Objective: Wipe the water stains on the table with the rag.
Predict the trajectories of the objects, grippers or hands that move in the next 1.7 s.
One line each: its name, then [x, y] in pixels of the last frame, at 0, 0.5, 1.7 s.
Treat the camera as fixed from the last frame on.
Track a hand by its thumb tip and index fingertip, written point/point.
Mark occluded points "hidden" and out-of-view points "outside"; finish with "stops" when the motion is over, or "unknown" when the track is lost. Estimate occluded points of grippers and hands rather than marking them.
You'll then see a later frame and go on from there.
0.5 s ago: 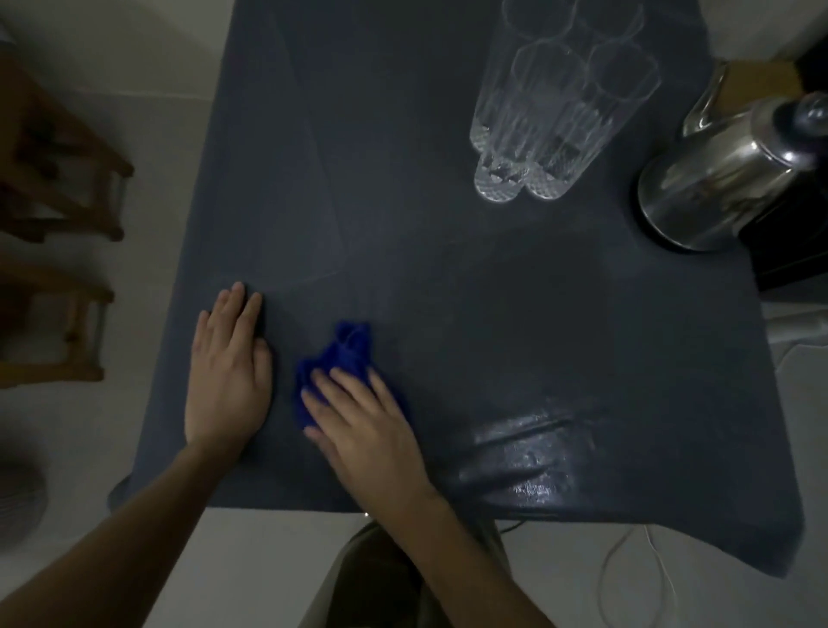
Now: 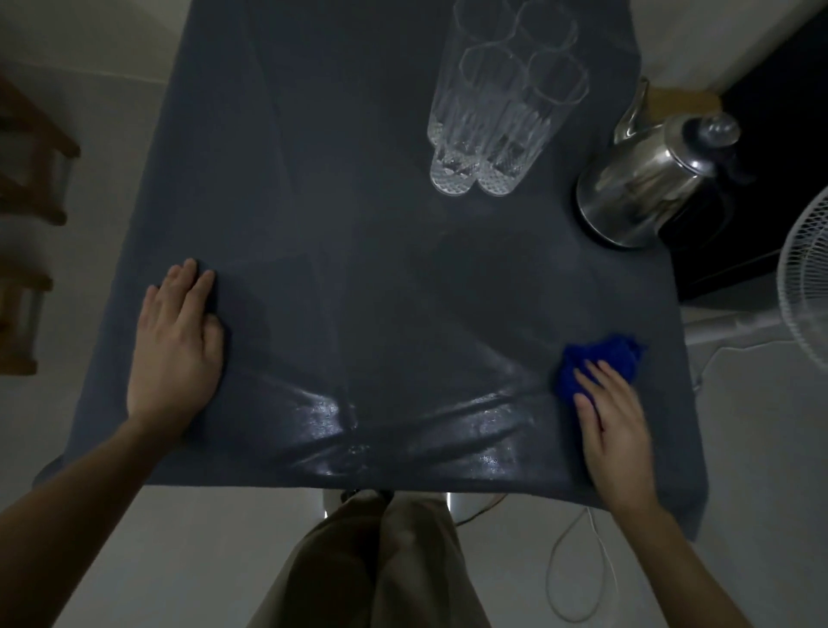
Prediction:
blue rag: [598, 370] [380, 404] [582, 364]
left hand: [211, 311]/[203, 271] [214, 313]/[203, 270] [391, 314]/[380, 279]
right hand: [586, 388]/[579, 374] [373, 451]/[351, 424] [569, 406]/[561, 377]

